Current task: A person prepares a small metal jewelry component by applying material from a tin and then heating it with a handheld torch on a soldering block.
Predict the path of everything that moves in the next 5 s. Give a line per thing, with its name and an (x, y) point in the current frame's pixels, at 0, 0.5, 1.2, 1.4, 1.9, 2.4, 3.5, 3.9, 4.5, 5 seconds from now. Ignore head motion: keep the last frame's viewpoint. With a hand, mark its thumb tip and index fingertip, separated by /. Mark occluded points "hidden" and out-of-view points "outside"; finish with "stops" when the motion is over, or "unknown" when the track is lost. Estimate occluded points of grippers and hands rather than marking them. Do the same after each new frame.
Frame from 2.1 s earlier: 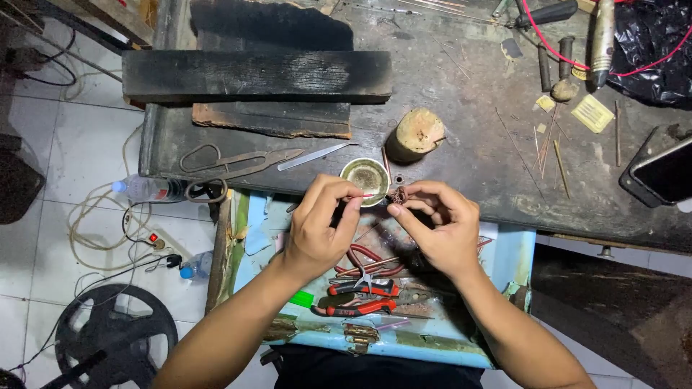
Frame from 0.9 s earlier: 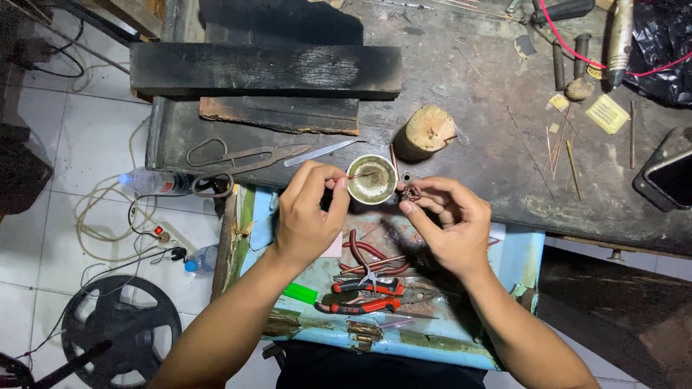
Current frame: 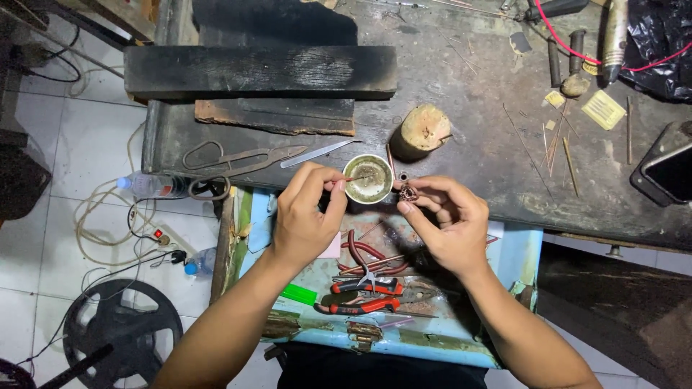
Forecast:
thin copper wire applicator: (358, 178) (364, 185) (375, 197) (378, 198) (379, 199) (379, 199) (379, 200) (360, 180) stops
left hand: (340, 181)/(343, 183) (346, 185)/(350, 187) (356, 197)/(360, 197) (356, 199)/(360, 198) (358, 199)/(360, 198) (359, 200)/(361, 199) (358, 202)/(361, 199) (341, 183)/(345, 182) stops

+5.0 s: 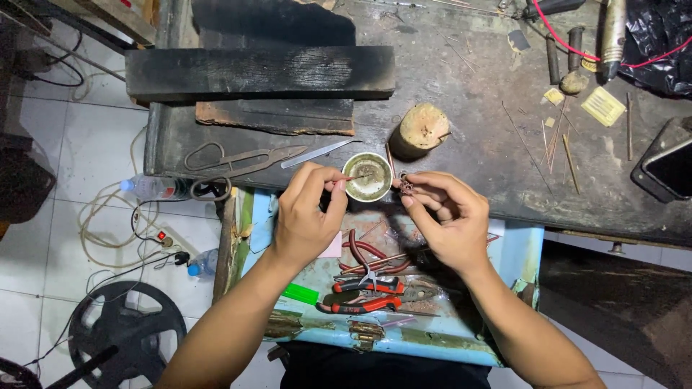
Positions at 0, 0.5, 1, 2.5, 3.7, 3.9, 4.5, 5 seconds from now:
thin copper wire applicator: (359, 177) (363, 185) (373, 194) (374, 195) (373, 194) (374, 194) (364, 183) (363, 181)
left hand: (341, 181)/(344, 180) (344, 185)/(349, 187) (352, 191)/(355, 194) (356, 192)/(358, 197) (354, 192)/(356, 196) (353, 192)/(356, 195) (345, 183)/(349, 185) (346, 184)/(349, 183)
right hand: (408, 197)/(412, 180) (406, 198)/(413, 176) (409, 200)/(422, 182) (408, 203)/(426, 183) (408, 204)/(426, 183) (407, 203)/(425, 182) (407, 201)/(423, 177) (406, 201)/(413, 181)

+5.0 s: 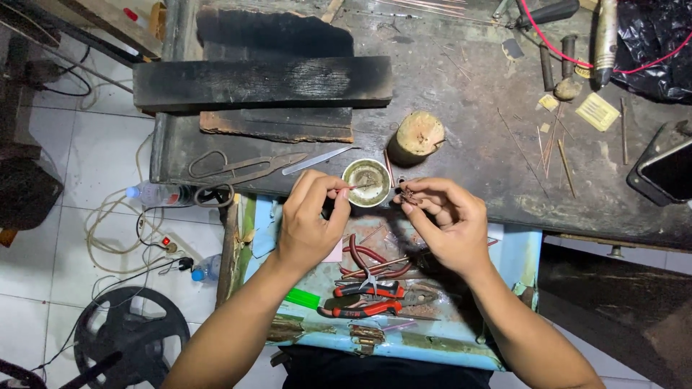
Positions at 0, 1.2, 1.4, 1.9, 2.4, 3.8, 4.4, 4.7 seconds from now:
small round tin of paste: (365, 183) (365, 183) (365, 183) (365, 183) (367, 177) (364, 171) (350, 192) (350, 190)
small copper jewelry piece: (409, 197) (409, 194) (409, 194) (428, 189) (439, 187) (435, 188) (427, 194) (423, 194)
thin copper wire applicator: (361, 187) (362, 196) (364, 201) (365, 192) (392, 193) stops
left hand: (345, 189)/(348, 189) (344, 187)/(346, 186) (339, 186)/(343, 185) (309, 179)/(329, 179) (388, 195)/(354, 157) (385, 189)/(354, 152) (366, 208)/(336, 171) (366, 206)/(337, 168)
right hand: (404, 206)/(411, 187) (406, 205)/(417, 183) (408, 205)/(418, 183) (426, 198)/(435, 178) (435, 196)/(445, 176) (432, 200)/(441, 178) (425, 202)/(433, 182) (421, 204)/(429, 184)

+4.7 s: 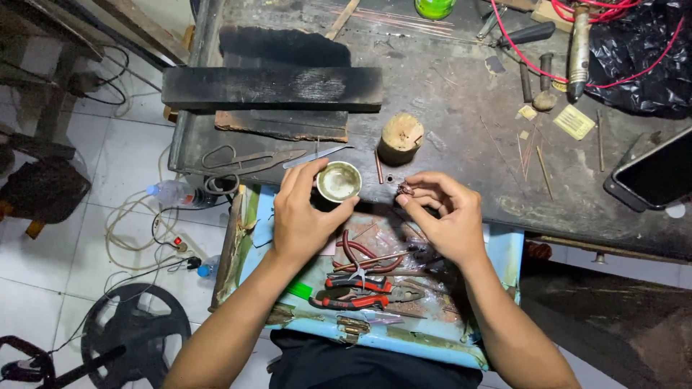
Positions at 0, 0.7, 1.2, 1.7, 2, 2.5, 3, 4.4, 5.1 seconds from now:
small round tin of paste: (338, 184) (346, 187) (355, 180) stops
small copper jewelry piece: (404, 189) (401, 190) (404, 186) (401, 185) (397, 186) (400, 186) (390, 182) (385, 188) (381, 191)
thin copper wire applicator: (317, 147) (317, 147) (317, 147) (322, 134) (313, 154) (324, 163) (317, 155) (333, 163) (348, 164)
left hand: (352, 198)/(326, 162) (368, 203)/(334, 169) (367, 184)/(342, 153) (309, 164)/(310, 158) (314, 169)/(317, 165) (328, 180)/(330, 181) (328, 176)/(331, 177) (340, 186)/(341, 187) (345, 188)/(346, 188)
right hand: (402, 199)/(410, 180) (398, 199)/(406, 181) (403, 196)/(410, 177) (396, 199)/(403, 174) (403, 195)/(402, 176) (402, 198)/(411, 185) (393, 192)/(406, 172) (389, 196)/(395, 181) (385, 198)/(389, 182)

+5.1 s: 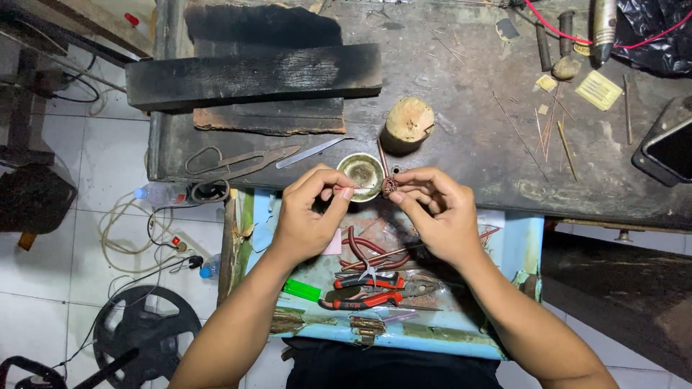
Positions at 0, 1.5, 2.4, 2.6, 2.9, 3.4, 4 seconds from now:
thin copper wire applicator: (365, 189) (365, 193) (366, 194) (365, 194) (365, 193) (354, 188) (351, 176)
left hand: (350, 188)/(352, 188) (347, 192)/(351, 192) (350, 193)/(352, 192) (350, 193)/(352, 192) (350, 195)/(352, 192) (338, 189)/(341, 190) (335, 179)/(337, 181)
right hand: (395, 194)/(398, 175) (394, 198)/(399, 179) (393, 200)/(402, 183) (392, 200)/(403, 183) (393, 199)/(404, 183) (393, 198)/(404, 180) (403, 193)/(411, 170)

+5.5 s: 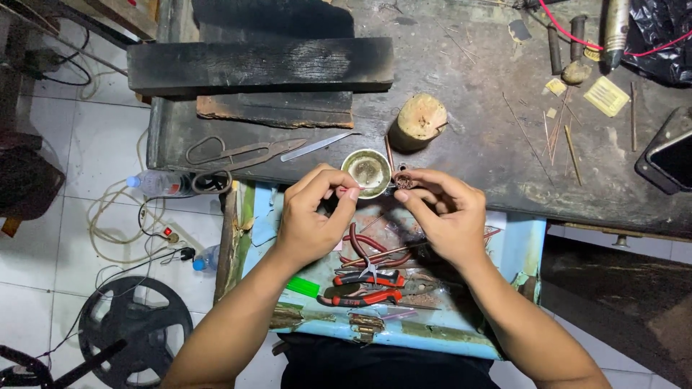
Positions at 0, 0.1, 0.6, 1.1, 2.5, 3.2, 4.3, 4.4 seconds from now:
thin copper wire applicator: (373, 188) (373, 188) (374, 188) (375, 187) (372, 187) (376, 191) (365, 176) (370, 175)
left hand: (355, 188)/(358, 191) (355, 188)/(358, 191) (356, 186)/(357, 189) (359, 188)/(359, 188) (353, 186)/(356, 191) (357, 187)/(358, 195) (348, 180)/(345, 170) (361, 192)/(362, 175)

